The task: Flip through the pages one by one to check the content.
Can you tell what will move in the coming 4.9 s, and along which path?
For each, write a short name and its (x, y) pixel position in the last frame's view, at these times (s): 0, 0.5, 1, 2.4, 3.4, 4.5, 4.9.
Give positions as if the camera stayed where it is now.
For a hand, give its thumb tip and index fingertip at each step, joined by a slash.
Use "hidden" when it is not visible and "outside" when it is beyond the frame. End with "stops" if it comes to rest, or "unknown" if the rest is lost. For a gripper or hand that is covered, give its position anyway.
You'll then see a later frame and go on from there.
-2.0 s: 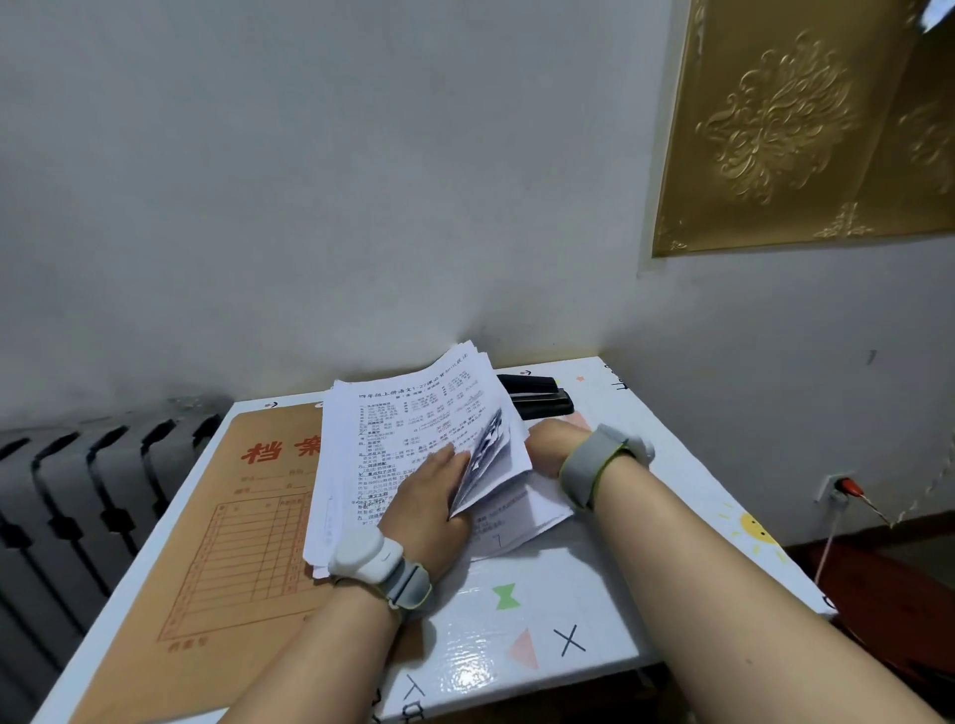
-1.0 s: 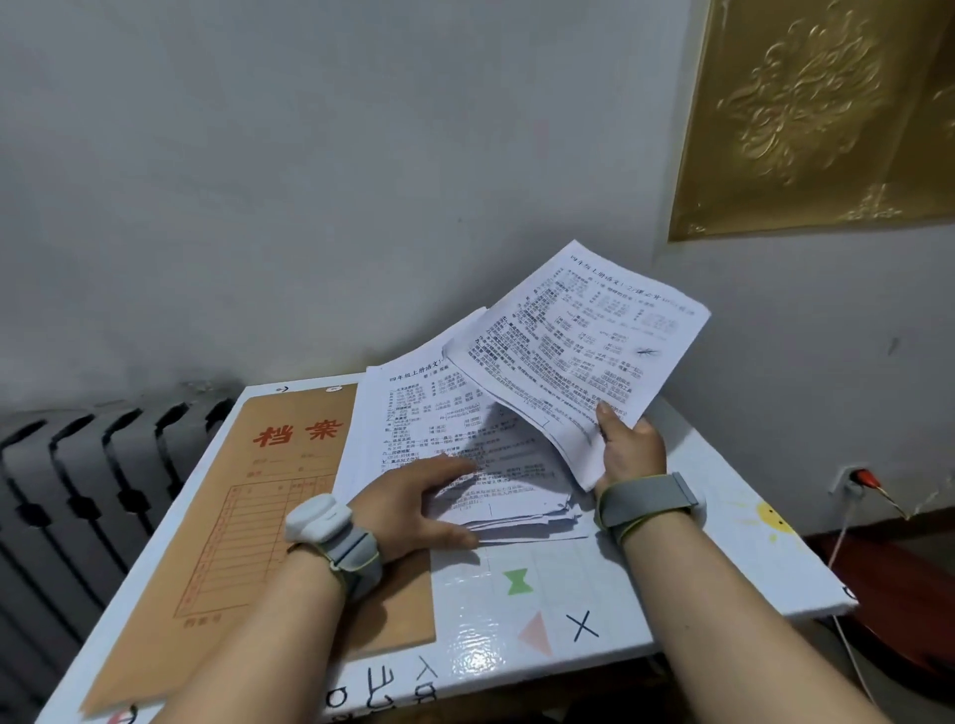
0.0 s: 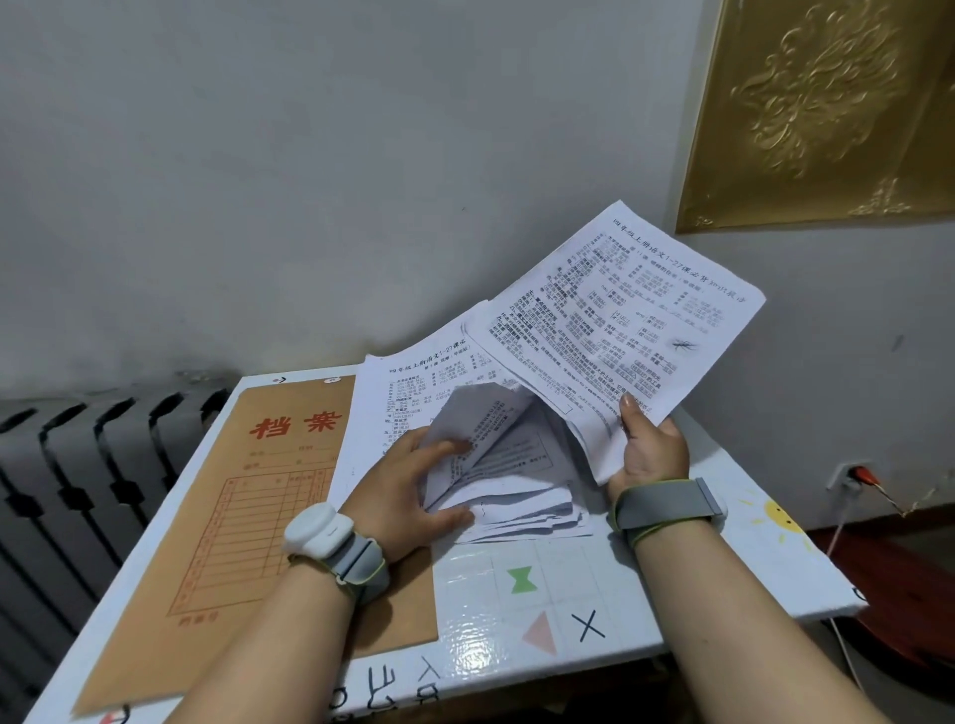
stack of printed pages: (445, 440) (450, 435) (452, 431) (448, 429) (456, 429) (433, 420) (446, 429)
stapled printed sheets: (616, 324) (635, 325) (634, 326) (633, 326) (664, 331) (499, 443) hidden
left hand: (477, 508)/(473, 441) (471, 500)/(491, 486) (480, 514)/(479, 449) (475, 522)/(486, 459) (384, 424)/(396, 442) (477, 492)/(467, 431) (426, 448)/(442, 384)
right hand: (619, 397)/(625, 384) (632, 394)/(637, 382) (629, 392)/(635, 380) (629, 395)/(636, 382) (649, 392)/(652, 388) (523, 412)/(528, 412) (519, 462)/(544, 418)

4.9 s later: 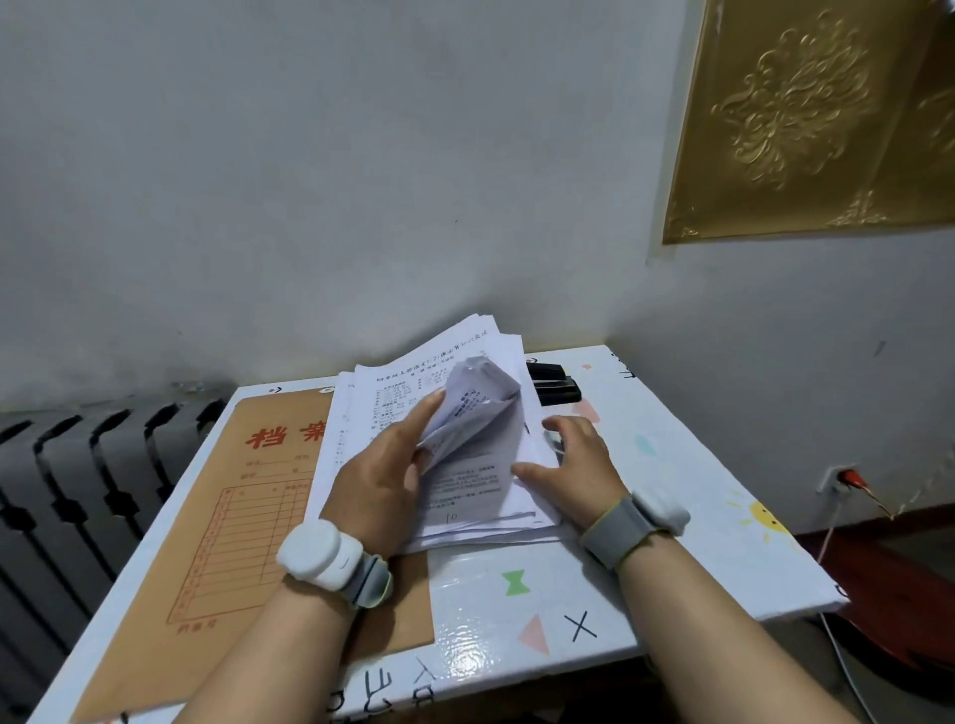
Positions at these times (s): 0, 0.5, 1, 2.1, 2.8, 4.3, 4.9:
left hand: (420, 455)/(436, 391) (436, 467)/(479, 448) (490, 502)/(489, 446) (457, 475)/(453, 421) (453, 465)/(460, 438) (441, 481)/(477, 445) (441, 456)/(450, 401)
right hand: (512, 468)/(537, 424) (547, 426)/(549, 385) (521, 459)/(517, 449) (553, 451)/(526, 459) (522, 481)/(506, 490) (520, 480)/(492, 486) (511, 485)/(489, 455)

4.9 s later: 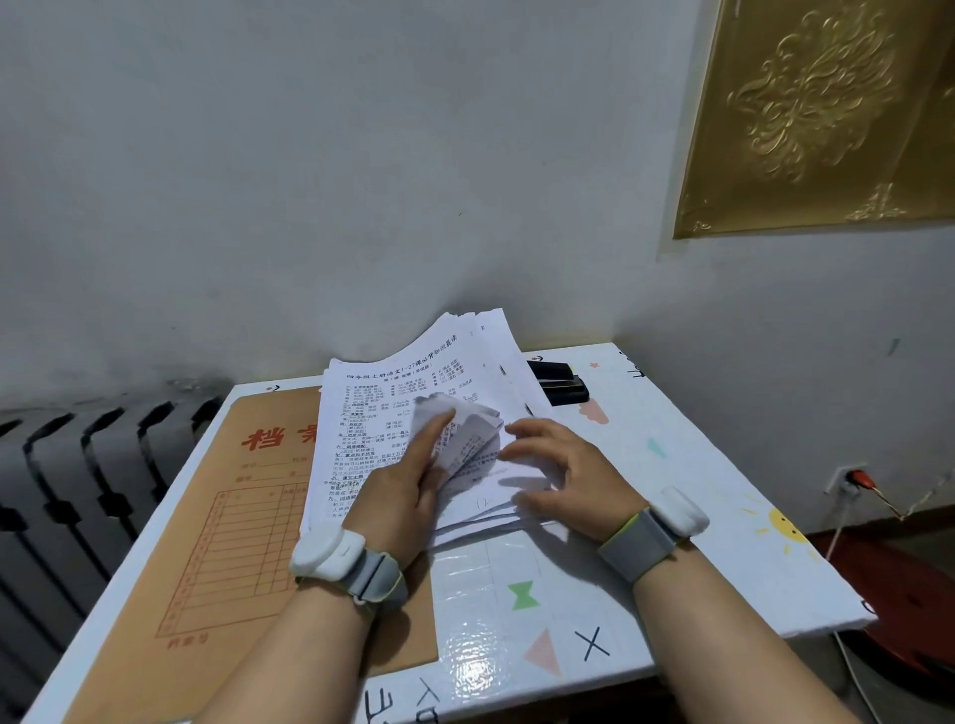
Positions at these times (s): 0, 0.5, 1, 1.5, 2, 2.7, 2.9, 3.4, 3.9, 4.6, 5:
left hand: (445, 461)/(455, 402) (475, 489)/(483, 461) (481, 510)/(475, 450) (467, 502)/(468, 450) (470, 509)/(469, 444) (482, 528)/(471, 441) (483, 521)/(470, 441) (445, 492)/(460, 442) (456, 494)/(460, 438) (457, 508)/(478, 457) (428, 467)/(457, 428)
right hand: (518, 491)/(495, 459) (518, 460)/(515, 460) (544, 432)/(539, 422) (560, 438)/(538, 427) (560, 443)/(535, 426) (580, 436)/(556, 427) (584, 434)/(559, 425) (589, 431)/(567, 418) (497, 528)/(493, 419) (533, 449)/(565, 396) (517, 420)/(543, 421)

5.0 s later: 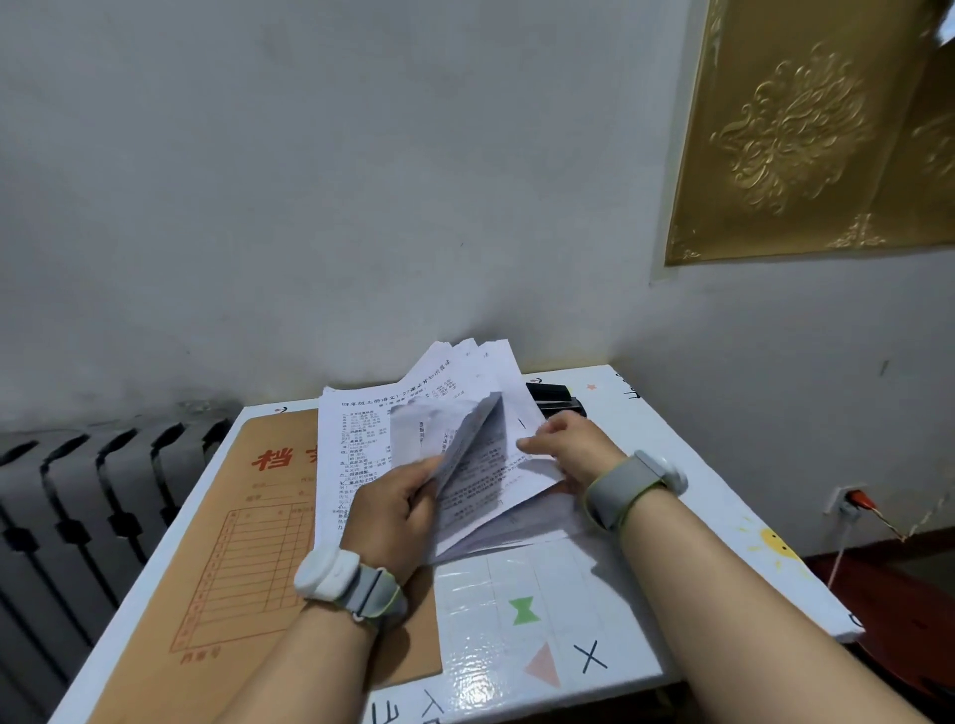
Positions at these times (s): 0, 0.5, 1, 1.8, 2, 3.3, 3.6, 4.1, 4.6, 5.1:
printed sheet: (500, 470) (513, 368) (595, 297) (480, 427) (478, 427) hidden hidden hidden hidden hidden
left hand: (432, 485)/(459, 448) (431, 479)/(451, 446) (435, 456)/(443, 516) (410, 477)/(437, 470) (405, 477)/(437, 473) (389, 460)/(398, 424) (396, 460)/(414, 451) (466, 517)/(464, 473) (422, 483)/(435, 432) (467, 519)/(467, 484)
right hand: (516, 440)/(542, 441) (569, 389)/(518, 363) (602, 392)/(618, 358) (474, 454)/(456, 428) (497, 456)/(470, 436) (510, 513)/(493, 493) (523, 509)/(517, 497) (498, 513)/(473, 463) (500, 502)/(495, 500) (498, 475)/(499, 491)

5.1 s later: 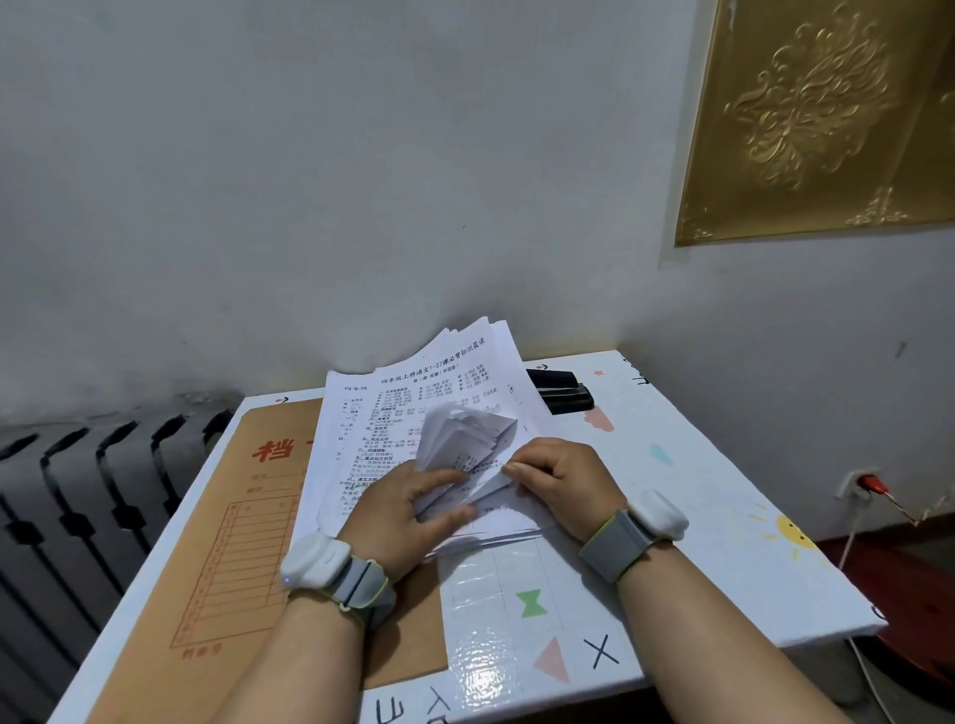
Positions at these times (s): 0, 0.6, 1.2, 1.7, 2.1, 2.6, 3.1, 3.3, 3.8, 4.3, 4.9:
stack of printed pages: (430, 437) (425, 440) (424, 442) (425, 440) (423, 442) (416, 445) (425, 456) (427, 460) (412, 456) (416, 448) (422, 446)
printed sheet: hidden hidden hidden hidden hidden (472, 452) (579, 262) (554, 334) (471, 409) (488, 420) hidden
left hand: (472, 511)/(472, 475) (419, 472)/(435, 457) (419, 474)/(438, 462) (419, 474)/(439, 452) (439, 492)/(468, 464) (418, 467)/(431, 444) (469, 506)/(471, 460) (438, 456)/(442, 441) (376, 457)/(388, 398) (467, 484)/(462, 438) (431, 457)/(444, 461)
right hand: (503, 465)/(505, 482) (553, 455)/(541, 446) (539, 455)/(534, 455) (561, 449)/(549, 462) (494, 452)/(500, 464) (475, 437)/(480, 444) (605, 301)/(601, 308) (600, 371)/(595, 356) (501, 409)/(502, 419) (473, 422)/(489, 406) (501, 504)/(491, 467)

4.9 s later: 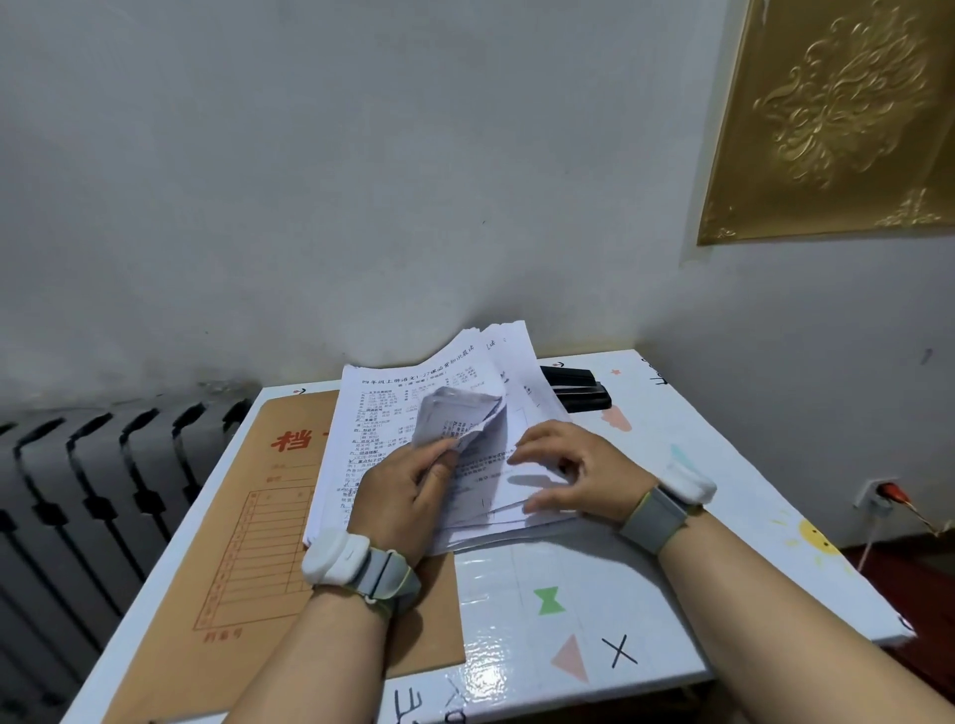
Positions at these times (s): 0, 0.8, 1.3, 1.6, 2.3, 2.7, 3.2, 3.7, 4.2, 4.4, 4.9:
left hand: (450, 452)/(462, 456) (460, 462)/(463, 469) (452, 461)/(471, 405) (466, 493)/(484, 471) (472, 485)/(474, 454) (474, 486)/(473, 468) (469, 488)/(476, 456) (492, 508)/(488, 465) (474, 492)/(482, 463) (480, 488)/(480, 459) (467, 486)/(456, 506)
right hand: (519, 500)/(508, 463) (529, 484)/(527, 479) (515, 536)/(515, 478) (534, 503)/(531, 497) (534, 477)/(542, 481) (534, 511)/(548, 449) (537, 492)/(536, 490) (547, 486)/(550, 473) (551, 490)/(548, 488) (548, 479)/(551, 478) (549, 495)/(542, 466)

